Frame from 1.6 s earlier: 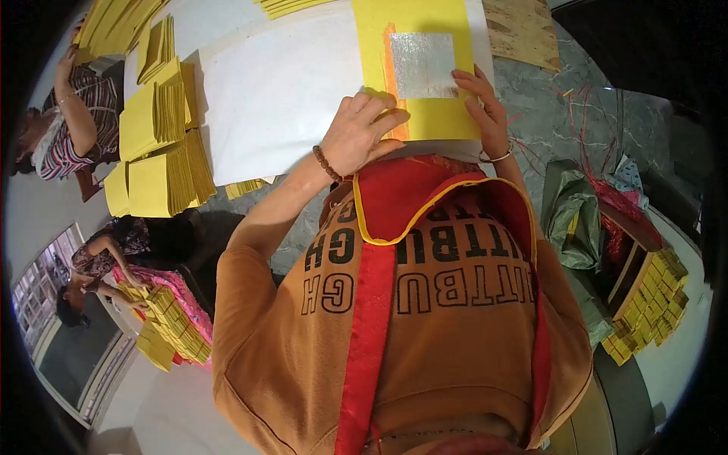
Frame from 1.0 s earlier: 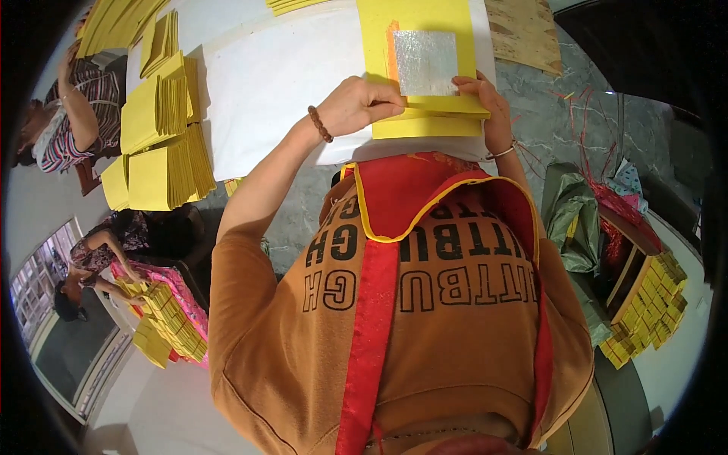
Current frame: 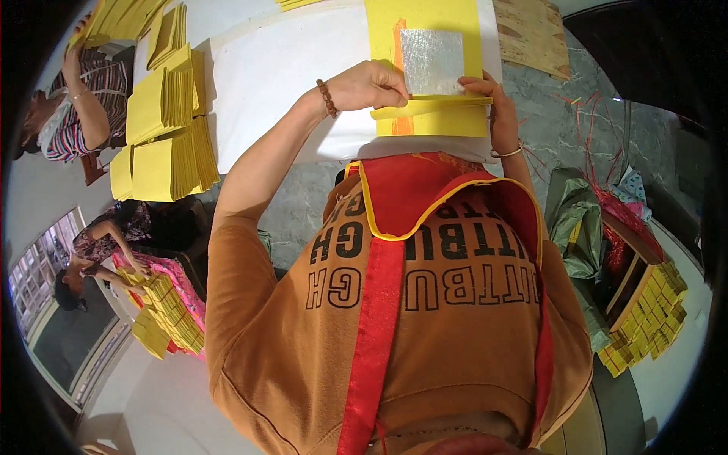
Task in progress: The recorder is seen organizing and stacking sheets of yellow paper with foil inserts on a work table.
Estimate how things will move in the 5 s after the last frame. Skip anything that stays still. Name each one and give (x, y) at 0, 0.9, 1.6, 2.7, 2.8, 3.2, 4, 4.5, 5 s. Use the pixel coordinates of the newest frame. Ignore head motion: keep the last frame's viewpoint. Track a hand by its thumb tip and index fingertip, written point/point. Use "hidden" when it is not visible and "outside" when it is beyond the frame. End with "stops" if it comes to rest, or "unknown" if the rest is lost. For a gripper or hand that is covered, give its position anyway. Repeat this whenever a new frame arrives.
bundle of yellow foil paper sheets: (428, 59) (428, 80) (417, 60) (421, 61) (421, 61) (422, 62) outside outside outside
left hand: (401, 103)/(402, 107) (374, 100)/(401, 89) (385, 88)/(384, 78) (427, 135)/(433, 92) (426, 137)/(433, 93) (418, 121)/(432, 88) (363, 33)/(393, 2) outside (305, 0)/outside
right hand: (499, 87)/(467, 86) (472, 102)/(468, 85) (461, 91)/(465, 69) (459, 85)/(466, 67) (456, 89)/(469, 66) (462, 101)/(475, 79) (503, 97)/(498, 86) (484, 104)/(480, 94) (485, 101)/(481, 93)

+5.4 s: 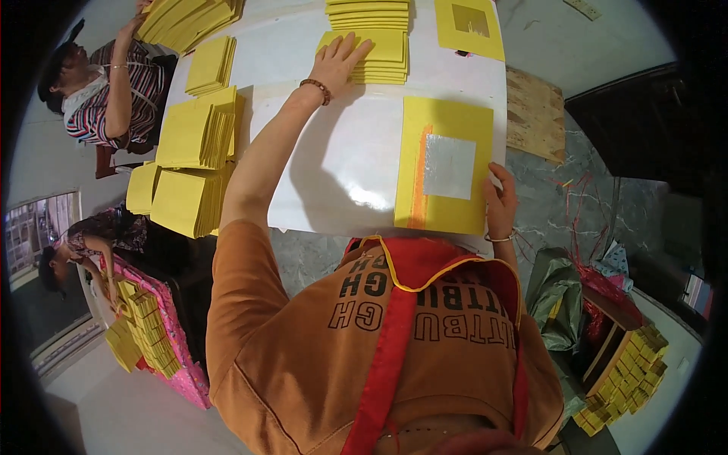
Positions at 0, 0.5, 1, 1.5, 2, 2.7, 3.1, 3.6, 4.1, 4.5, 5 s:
left hand: (348, 77)/(369, 46) (404, 226)/(422, 197) (414, 234)/(433, 192) (428, 219)/(427, 167) (421, 178)/(407, 143) (417, 219)/(421, 208) (419, 196)/(417, 196) (417, 193)/(416, 195) (419, 192)/(418, 195) (418, 194)/(417, 199) (415, 211)/(423, 188)
right hand: (486, 181)/(491, 165) (473, 182)/(478, 170) (480, 177)/(480, 165) (480, 188)/(489, 161) (481, 197)/(493, 166) (487, 197)/(476, 185) (497, 194)/(476, 185) (500, 194)/(476, 184) unknown

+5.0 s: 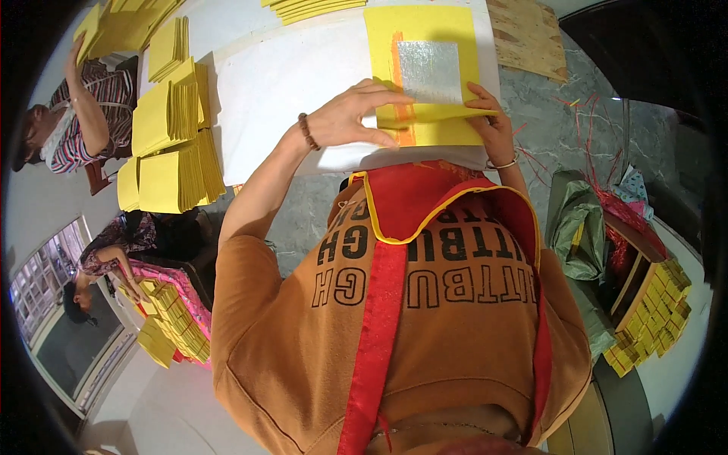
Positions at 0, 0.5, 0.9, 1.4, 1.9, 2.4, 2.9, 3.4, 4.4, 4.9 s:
bundle of yellow foil paper sheets: (425, 71) (435, 112) (427, 99) (426, 92) (425, 90) (425, 88) (423, 90) (423, 89) outside outside
left hand: (398, 132)/(404, 105) (375, 124)/(406, 116) (392, 117)/(392, 112) (388, 103)/(384, 95) (387, 95)/(374, 82) (422, 141)/(434, 102) (424, 160)/(435, 113) (416, 129)/(422, 93) outside (317, 14)/outside
right hand: (465, 117)/(466, 103) (465, 127)/(466, 108) (462, 131)/(461, 118) (465, 108)/(468, 86) (463, 103)/(467, 83) (463, 101)/(466, 82) (447, 116)/(466, 89) (474, 115)/(472, 100) (493, 112)/(483, 105) (494, 110)/(485, 102)

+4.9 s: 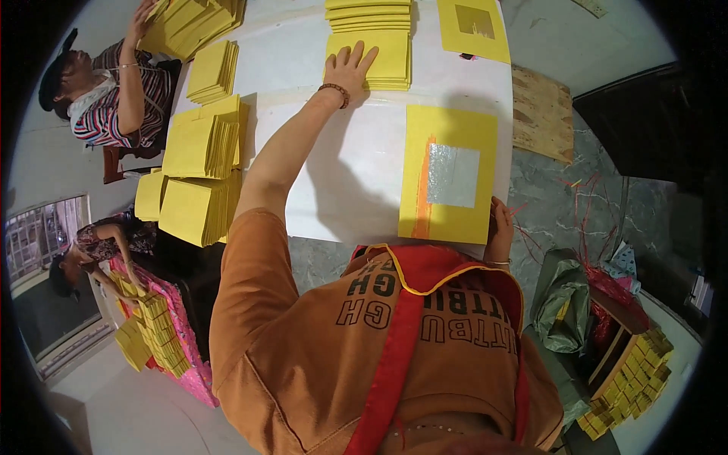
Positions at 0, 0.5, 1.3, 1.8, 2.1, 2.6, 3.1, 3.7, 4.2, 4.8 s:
bundle of yellow foil paper sheets: (450, 172) (450, 172) (445, 169) (445, 167) (446, 166) (446, 167) (450, 173) (443, 189) stops
left hand: (361, 84)/(374, 50) (367, 88)/(382, 55) (426, 224)/(425, 215) (423, 206)/(424, 206) (423, 203)/(423, 204) (425, 205)/(422, 207) (395, 190)/(423, 184) (404, 197)/(405, 191) (403, 188)/(395, 155) (405, 185)/(402, 159)
right hand: (500, 205)/(494, 196) (490, 200)/(492, 185) (490, 197)/(477, 190) (495, 193)/(477, 190) (494, 205)/(483, 188) (478, 221)/(485, 191) (479, 206)/(484, 192) (470, 214)/(471, 201) (472, 200)/(480, 179) (473, 195)/(480, 179)

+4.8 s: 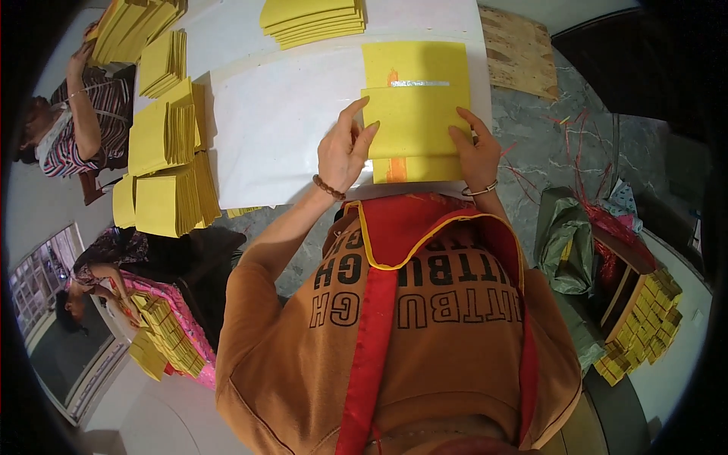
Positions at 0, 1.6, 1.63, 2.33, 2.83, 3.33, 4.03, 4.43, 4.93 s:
bundle of yellow foil paper sheets: (416, 121) (403, 62) (385, 48) outside outside (309, 13) stops
left hand: (373, 127)/(364, 100) (391, 106)/(410, 78) (380, 87)/(400, 56) (304, 28)/(322, 4) (302, 31)/outside (387, 164)/(396, 132) (393, 175)/(397, 158) (388, 156)/(388, 157) (388, 151)/(389, 154)
right hand: (452, 130)/(457, 112) (494, 139)/(478, 127) (496, 140)/(478, 128) (487, 141)/(468, 135) (487, 129)/(475, 121) (459, 139)/(457, 128) (476, 129)/(459, 129) stops

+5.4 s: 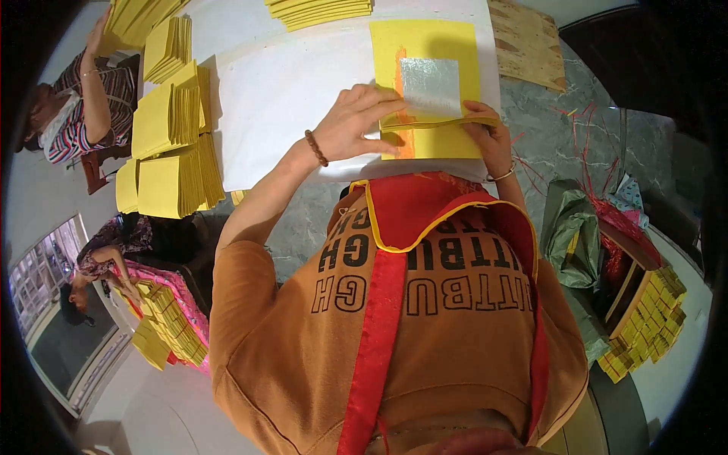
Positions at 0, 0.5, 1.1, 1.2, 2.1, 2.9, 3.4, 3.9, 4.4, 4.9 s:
bundle of yellow foil paper sheets: (428, 84) (433, 121) (432, 96) (433, 95) (428, 97) (430, 94) outside outside outside outside
left hand: (398, 138)/(401, 111) (381, 150)/(403, 137) (389, 104)/(384, 85) (390, 103)/(381, 81) (425, 160)/(438, 118) (418, 134)/(437, 110) outside (310, 2)/outside (313, 12)/outside (374, 97)/(388, 71)
right hand: (464, 129)/(467, 117) (464, 156)/(461, 142) (464, 118)/(472, 91) (463, 117)/(472, 91) (456, 118)/(472, 90) (481, 119)/(475, 108) (496, 121)/(476, 110) (492, 123)/(472, 114) (495, 115)/(479, 105) (468, 126)/(470, 112)

